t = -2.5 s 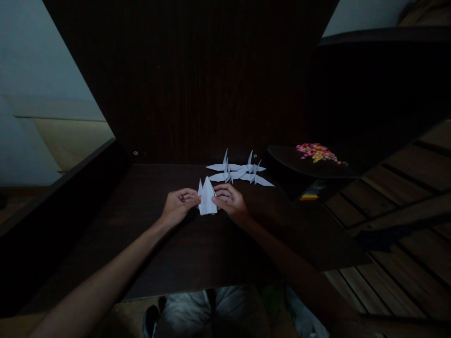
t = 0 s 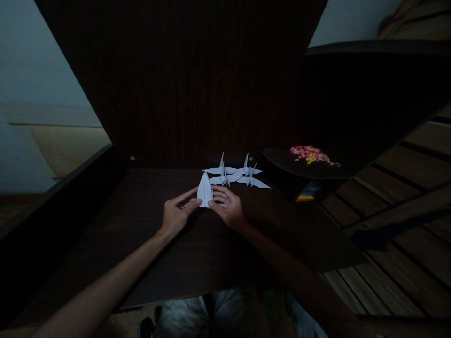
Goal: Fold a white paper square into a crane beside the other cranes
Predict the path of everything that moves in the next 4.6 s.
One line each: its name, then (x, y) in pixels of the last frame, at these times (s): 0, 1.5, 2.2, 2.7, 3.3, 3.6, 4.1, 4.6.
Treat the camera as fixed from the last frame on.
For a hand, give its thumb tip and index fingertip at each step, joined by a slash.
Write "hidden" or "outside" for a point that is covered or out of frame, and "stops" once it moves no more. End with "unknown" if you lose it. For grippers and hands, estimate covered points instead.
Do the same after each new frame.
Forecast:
white origami crane: (204, 194) (205, 199) (204, 199) (204, 199) (203, 201) (202, 201) (202, 203) (203, 205)
left hand: (203, 201)/(198, 188) (204, 206)/(198, 198) (204, 206)/(195, 190) (204, 207)/(197, 188) (204, 209)/(198, 188) (205, 209)/(206, 200) stops
right hand: (208, 204)/(210, 188) (206, 209)/(211, 187) (206, 207)/(210, 189) (207, 208)/(206, 188) (206, 210)/(211, 201) (207, 208)/(211, 202) (211, 209)/(206, 209) (213, 207)/(204, 206)

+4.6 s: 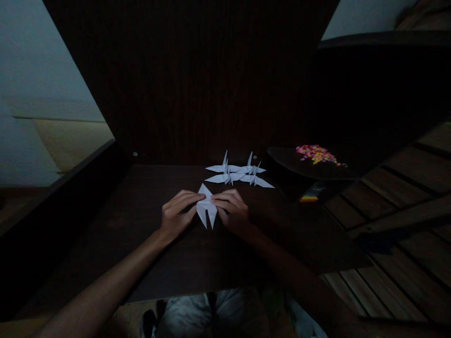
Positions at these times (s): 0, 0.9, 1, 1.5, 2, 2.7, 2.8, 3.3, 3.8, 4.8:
left hand: (203, 205)/(207, 198) (209, 205)/(205, 201) (211, 207)/(208, 199) (212, 210)/(214, 200) (207, 205)/(206, 208) (204, 198)/(203, 197) (203, 197)/(203, 196) (201, 198)/(204, 198) (201, 197)/(202, 199) (202, 199)/(201, 203)

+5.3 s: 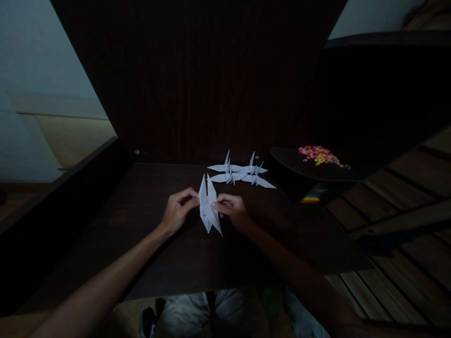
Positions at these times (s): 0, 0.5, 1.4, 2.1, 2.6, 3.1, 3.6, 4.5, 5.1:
left hand: (201, 199)/(200, 204) (201, 197)/(201, 203) (205, 198)/(201, 199) (204, 196)/(202, 195) (204, 195)/(203, 197) (205, 196)/(204, 186) (204, 196)/(203, 198) (210, 205)/(206, 208) (209, 201)/(207, 200)
right hand: (212, 205)/(216, 209) (211, 204)/(215, 209) (214, 202)/(218, 206) (213, 202)/(217, 206) (212, 203)/(216, 208) (213, 202)/(216, 205) (212, 202)/(216, 205) (209, 208)/(207, 203) (209, 205)/(207, 204)

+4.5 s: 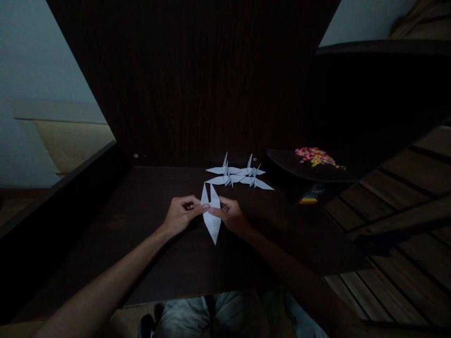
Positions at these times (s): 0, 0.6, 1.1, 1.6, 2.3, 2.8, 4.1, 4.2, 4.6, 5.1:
white origami crane: (211, 215) (211, 214) (211, 215) (211, 220) (210, 218) (212, 218) (204, 216) (204, 216) stops
left hand: (209, 208)/(204, 211) (207, 204)/(205, 202) (208, 205)/(204, 205) (207, 205)/(205, 207) (204, 199)/(204, 202) (200, 197)/(206, 202) (207, 209)/(205, 210) (208, 209)/(206, 210) (205, 204)/(202, 206) (206, 204)/(204, 207)
right hand: (208, 211)/(205, 205) (208, 208)/(206, 207) (207, 210)/(205, 208) (206, 214)/(204, 212) (206, 211)/(205, 212) (209, 209)/(207, 212) (217, 209)/(219, 202) (217, 206)/(220, 202) (219, 199)/(218, 198) (221, 195)/(218, 193)

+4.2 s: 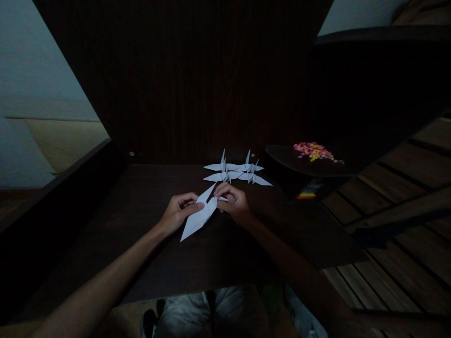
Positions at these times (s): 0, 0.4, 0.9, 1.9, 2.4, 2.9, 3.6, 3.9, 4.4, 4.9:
white origami crane: (202, 213) (201, 208) (202, 210) (202, 205) (207, 203) (209, 202) (209, 208) (211, 205) (213, 201) (212, 200)
left hand: (205, 206)/(203, 207) (203, 201)/(200, 203) (204, 201)/(202, 204) (202, 198)/(201, 199) (203, 202)/(204, 202) (206, 199)/(199, 189) (210, 210)/(209, 211) stops
right hand: (215, 203)/(217, 199) (217, 196)/(215, 194) (218, 192)/(215, 190) (231, 182)/(218, 194) (211, 192)/(209, 205) (210, 195)/(212, 200) (208, 203)/(213, 209) (212, 198)/(215, 204) (218, 193)/(218, 196) (218, 191)/(220, 198)

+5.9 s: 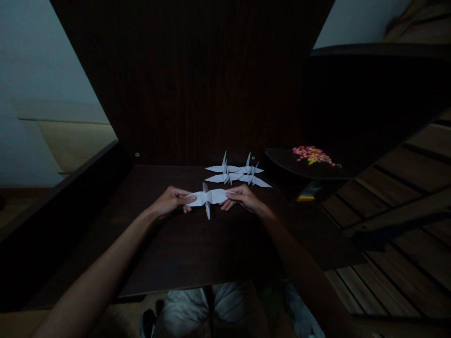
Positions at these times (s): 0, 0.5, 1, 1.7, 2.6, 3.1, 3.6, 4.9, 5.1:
white origami crane: (207, 198) (207, 196) (210, 199) (209, 191) (238, 199) (243, 192) (243, 193) (238, 187) (238, 186)
left hand: (198, 200)/(199, 200) (196, 199)/(198, 195) (197, 201)/(200, 198) (190, 189)/(190, 190) (219, 199)/(218, 196) (227, 190)/(222, 190) (212, 191)/(210, 193) (196, 208)/(197, 209) (196, 208)/(196, 209)
right hand: (225, 196)/(220, 198) (225, 193)/(219, 190) (222, 198)/(217, 198) (229, 187)/(229, 192) (257, 194)/(255, 196) (256, 190)/(258, 191) (265, 195)/(265, 188) (242, 192)/(241, 183) (241, 192)/(241, 182)

